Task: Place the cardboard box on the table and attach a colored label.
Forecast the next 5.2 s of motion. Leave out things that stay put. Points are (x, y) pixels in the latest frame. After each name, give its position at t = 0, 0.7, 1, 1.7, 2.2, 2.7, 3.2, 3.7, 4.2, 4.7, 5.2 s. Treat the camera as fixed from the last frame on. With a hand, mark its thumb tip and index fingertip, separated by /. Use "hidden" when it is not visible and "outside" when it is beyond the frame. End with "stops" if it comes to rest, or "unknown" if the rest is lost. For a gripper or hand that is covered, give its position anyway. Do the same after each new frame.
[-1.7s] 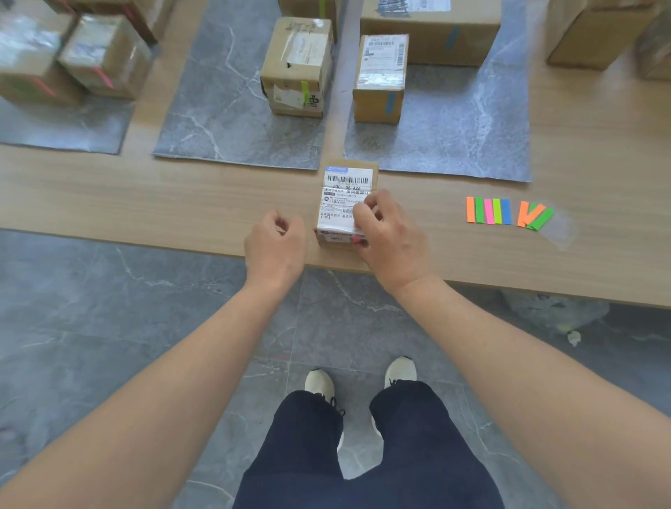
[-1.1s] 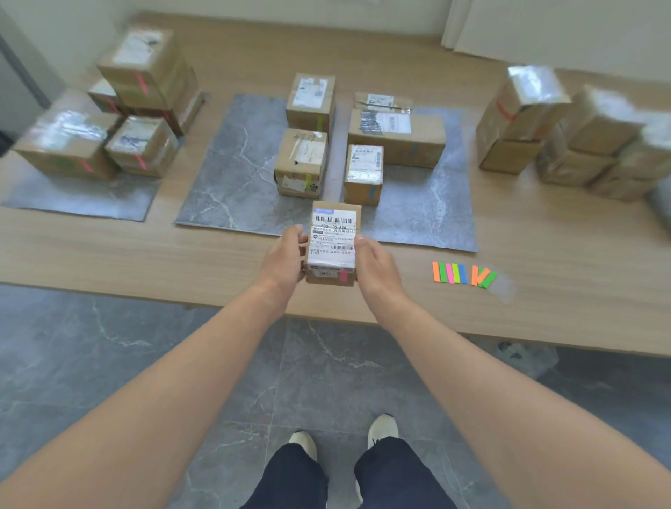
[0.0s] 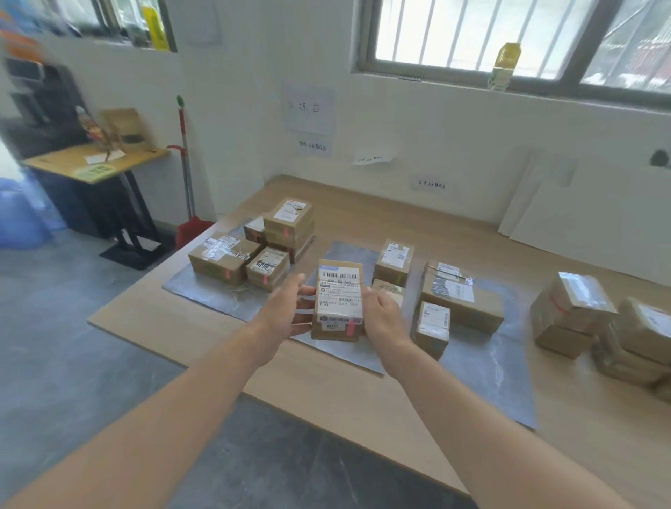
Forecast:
small cardboard box with blue-marked white label: (339, 300) (211, 258) (207, 239) (232, 220) (254, 211) (262, 212) (257, 204) (254, 207) (254, 207) (254, 207) hidden
left hand: (303, 275)/(320, 296) (156, 224)/(176, 243) (161, 212)/(178, 221) (207, 200)/(217, 200) (232, 194)/(242, 194) (242, 196)/(252, 197) (230, 183)/(239, 189) (214, 172)/(226, 176) (178, 154)/(209, 171) (178, 164)/(228, 188) (302, 271)/(389, 294)
right hand: (369, 288)/(350, 301) (216, 243)/(204, 253) (210, 228)/(202, 230) (230, 210)/(234, 214) (243, 201)/(252, 202) (253, 197)/(270, 202) (245, 188)/(260, 196) (232, 175)/(247, 180) (201, 178)/(226, 184) (228, 217)/(216, 211) (404, 363)/(423, 355)

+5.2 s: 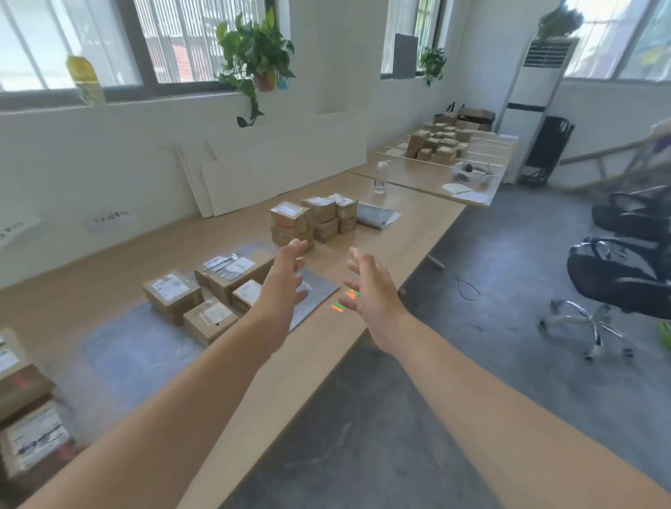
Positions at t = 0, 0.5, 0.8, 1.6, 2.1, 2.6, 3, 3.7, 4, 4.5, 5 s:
cardboard box with shiny clear tape and red print: (289, 216) (289, 216) (289, 216) (289, 216) (289, 216) (294, 219) (297, 212) (300, 192) (295, 204) (292, 241) (314, 290)
left hand: (306, 243)/(309, 240) (382, 210)/(371, 219) (375, 199)/(362, 213) (315, 194)/(310, 200) (295, 200)/(292, 211) (292, 205)/(294, 212) (295, 198)/(298, 203) (293, 181)/(300, 181) (285, 194)/(293, 193) (283, 232)/(294, 231) (303, 281)/(306, 285)
right hand: (355, 250)/(347, 248) (401, 228)/(391, 227) (399, 218)/(390, 217) (340, 193)/(334, 195) (314, 193)/(309, 199) (311, 197)/(304, 210) (314, 196)/(314, 205) (318, 183)/(313, 182) (314, 195)/(306, 195) (314, 226)/(305, 231) (333, 269)/(334, 278)

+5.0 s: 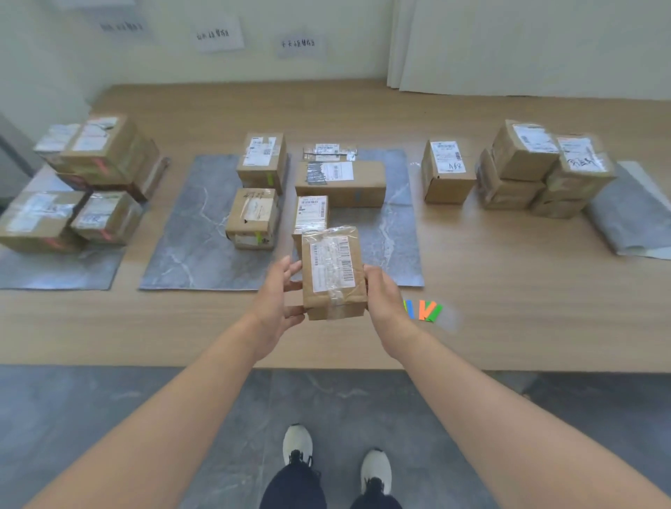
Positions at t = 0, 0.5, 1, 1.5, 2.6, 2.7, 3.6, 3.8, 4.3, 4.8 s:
cardboard box with shiny clear tape and red print: (333, 273) (311, 319) stops
pink sticky label strip: (398, 310) (398, 310) (398, 310) (398, 310) (398, 310) (398, 310) (398, 311) (397, 311) (399, 306) (401, 277)
left hand: (288, 258)/(307, 262) (268, 305)/(286, 309) (264, 280)/(276, 286) (323, 243)/(341, 253) (387, 297)/(399, 300) (381, 305)/(397, 304) (381, 318)/(389, 322) (379, 319)/(391, 318) (384, 328)/(399, 315) (398, 283)/(395, 291)
right hand: (367, 272)/(351, 285) (335, 319)/(316, 325) (344, 307)/(341, 308) (393, 305)/(386, 299) (397, 319)/(398, 311) (398, 317)/(398, 312) (402, 312)/(396, 308) (401, 313)/(397, 307) (410, 297)/(403, 293) (408, 285)/(417, 281)

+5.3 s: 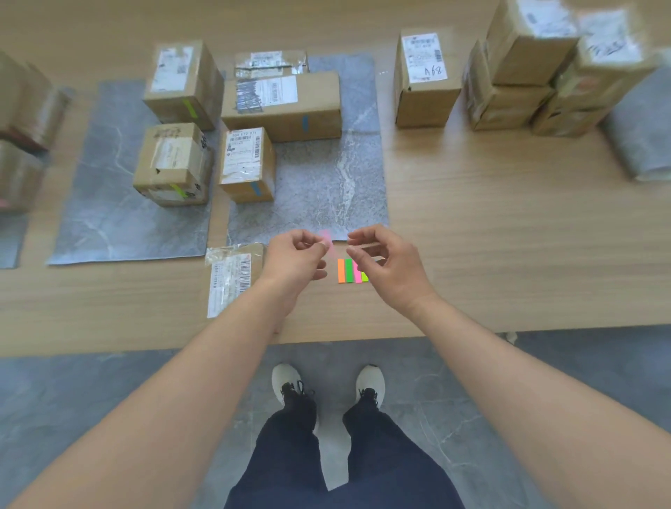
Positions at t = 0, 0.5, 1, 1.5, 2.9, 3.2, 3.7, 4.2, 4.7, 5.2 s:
cardboard box with shiny clear tape and red print: (233, 279) (233, 279) (233, 279) (233, 279) (219, 292) (149, 282) outside outside outside outside
pink sticky label strip: (326, 240) (245, 282) (225, 352) (248, 347) (225, 341) (159, 338) outside outside outside outside
left hand: (325, 241)/(324, 247) (238, 281)/(237, 284) (222, 351)/(220, 360) (246, 344)/(249, 352) (156, 304)/(187, 303) (54, 295)/(100, 296) outside outside outside outside
right hand: (348, 249)/(351, 243) (304, 264)/(296, 259) (255, 338)/(234, 325) (245, 340)/(246, 330) (231, 291)/(220, 301) (146, 274)/(151, 294) outside outside outside outside

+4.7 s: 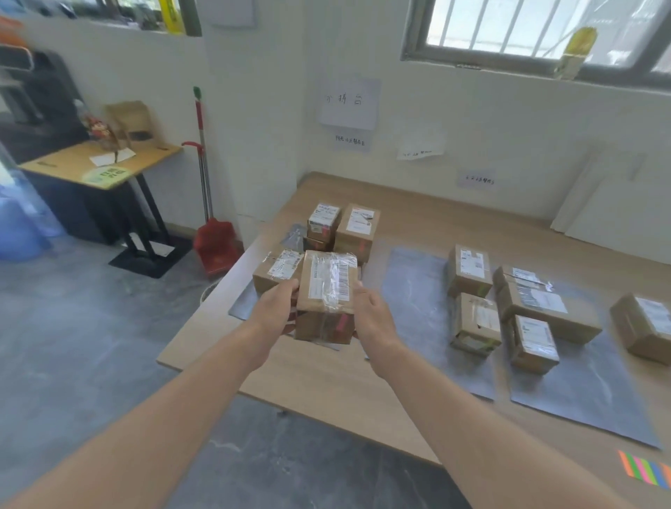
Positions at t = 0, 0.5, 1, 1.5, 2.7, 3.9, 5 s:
cardboard box with shiny clear tape and red print: (327, 296) (300, 263) (335, 271) (344, 270) (336, 265) stops
pink sticky label strip: (341, 323) (309, 285) (341, 294) (346, 291) hidden hidden hidden
left hand: (296, 280)/(315, 288) (277, 244)/(290, 250) (313, 251)/(320, 257) (321, 250)/(328, 256) (442, 240)/(447, 252) outside outside
right hand: (356, 282)/(342, 300) (322, 254)/(313, 259) (352, 261)/(343, 266) (364, 260)/(349, 265) (496, 264)/(480, 265) outside outside

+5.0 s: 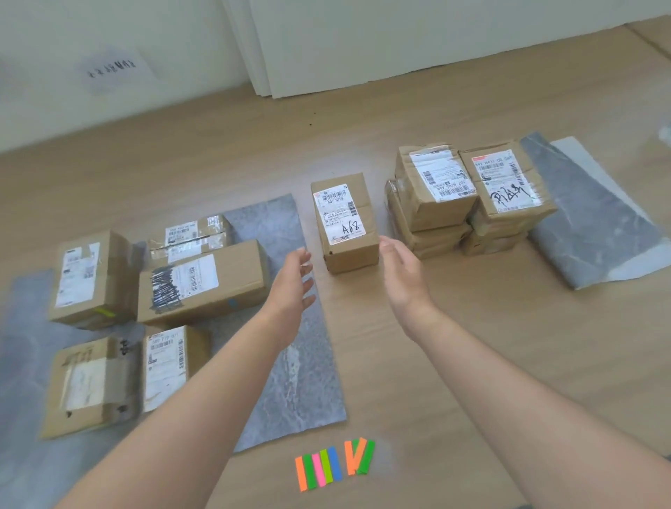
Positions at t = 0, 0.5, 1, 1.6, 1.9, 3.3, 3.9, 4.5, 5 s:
cardboard box marked A68: (345, 221) (345, 221) (344, 224) (329, 219) (273, 277) outside outside outside outside
left hand: (303, 251)/(315, 254) (311, 237)/(326, 240) (303, 237)/(326, 240) (249, 250)/(288, 263) (138, 345)/(199, 327) outside outside outside outside
right hand: (382, 243)/(375, 239) (371, 226)/(376, 222) (369, 226)/(361, 232) (376, 237)/(370, 247) (319, 334)/(322, 316) outside outside outside outside

